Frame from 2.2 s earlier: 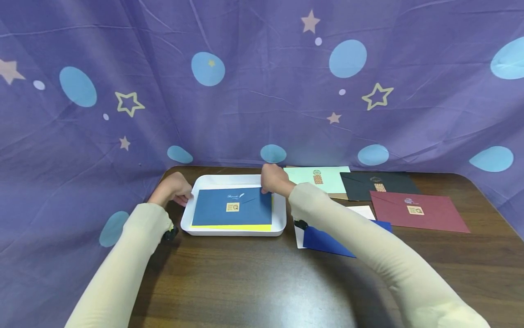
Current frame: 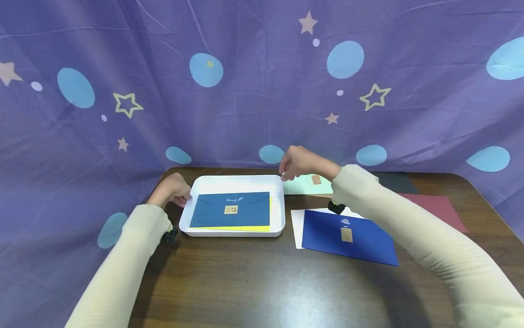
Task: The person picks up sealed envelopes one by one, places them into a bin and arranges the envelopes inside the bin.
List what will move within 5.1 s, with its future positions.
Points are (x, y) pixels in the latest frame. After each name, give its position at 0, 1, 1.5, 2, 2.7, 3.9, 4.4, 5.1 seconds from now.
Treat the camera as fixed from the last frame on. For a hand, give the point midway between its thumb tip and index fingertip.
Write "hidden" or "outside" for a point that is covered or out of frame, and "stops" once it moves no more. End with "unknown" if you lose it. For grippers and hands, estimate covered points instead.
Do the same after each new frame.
right hand: (276, 177) (326, 202) (345, 216) (362, 229) (361, 229) (361, 230) (361, 229) (366, 229)

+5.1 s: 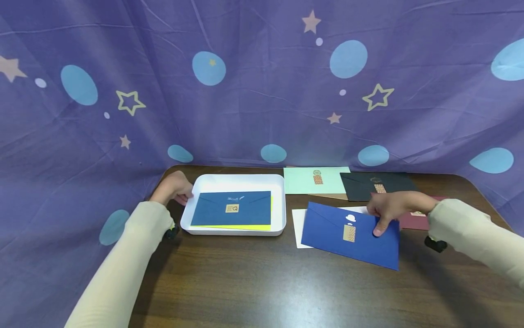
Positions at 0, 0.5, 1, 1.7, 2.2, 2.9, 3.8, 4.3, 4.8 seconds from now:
royal blue envelope: (350, 234) (349, 232) (348, 227) (346, 223) (344, 221) (338, 206) (304, 185) (290, 188) (280, 193)
right hand: (367, 229) (370, 225) (376, 216) (373, 207) (370, 204) (366, 191) (337, 177) (321, 176) (308, 178)

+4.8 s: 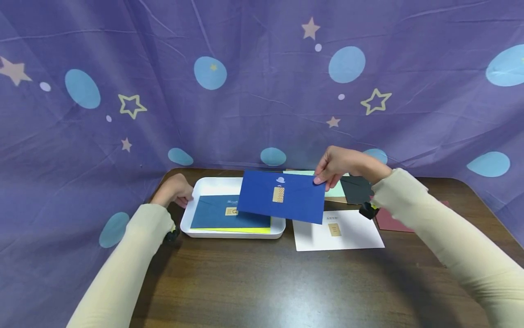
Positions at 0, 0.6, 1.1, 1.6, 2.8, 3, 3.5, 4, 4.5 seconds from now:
royal blue envelope: (280, 196) (265, 201) (258, 203) (249, 203) (233, 206) stops
right hand: (308, 181) (291, 186) (281, 189) (273, 189) (258, 192) stops

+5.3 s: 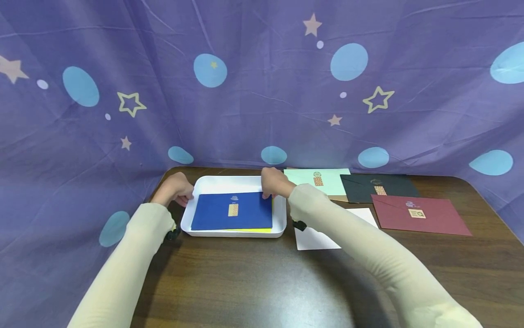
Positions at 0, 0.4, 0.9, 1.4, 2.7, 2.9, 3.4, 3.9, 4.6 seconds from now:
white envelope: (317, 239) (317, 239) (317, 239) (317, 239) (317, 239) (317, 239) (317, 239) (317, 239) (340, 227)
right hand: (258, 194) (258, 195) (260, 195) (262, 195) (305, 191) (315, 192) (337, 199) (350, 210) (355, 214)

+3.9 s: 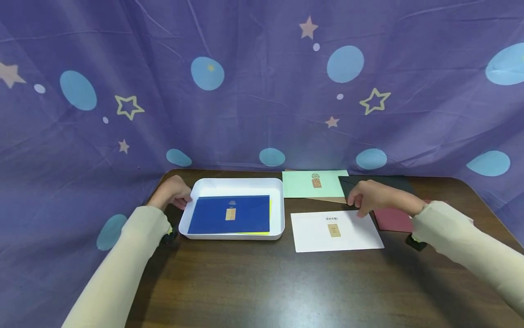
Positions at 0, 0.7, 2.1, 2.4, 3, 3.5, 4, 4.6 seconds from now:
right hand: (348, 211) (353, 216) (357, 217) (358, 214) (358, 210) (359, 210) (358, 207) (359, 204)

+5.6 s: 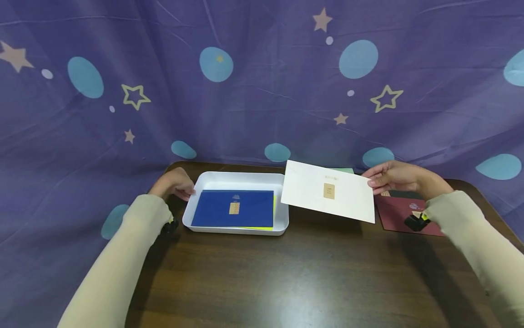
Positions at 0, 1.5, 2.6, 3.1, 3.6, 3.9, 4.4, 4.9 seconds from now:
white envelope: (329, 191) (276, 196) (260, 201) (252, 202) (245, 202) (242, 202) (237, 203) (235, 204)
right hand: (360, 182) (305, 179) (288, 183) (280, 184) (273, 186) (270, 186) (266, 187) (265, 187)

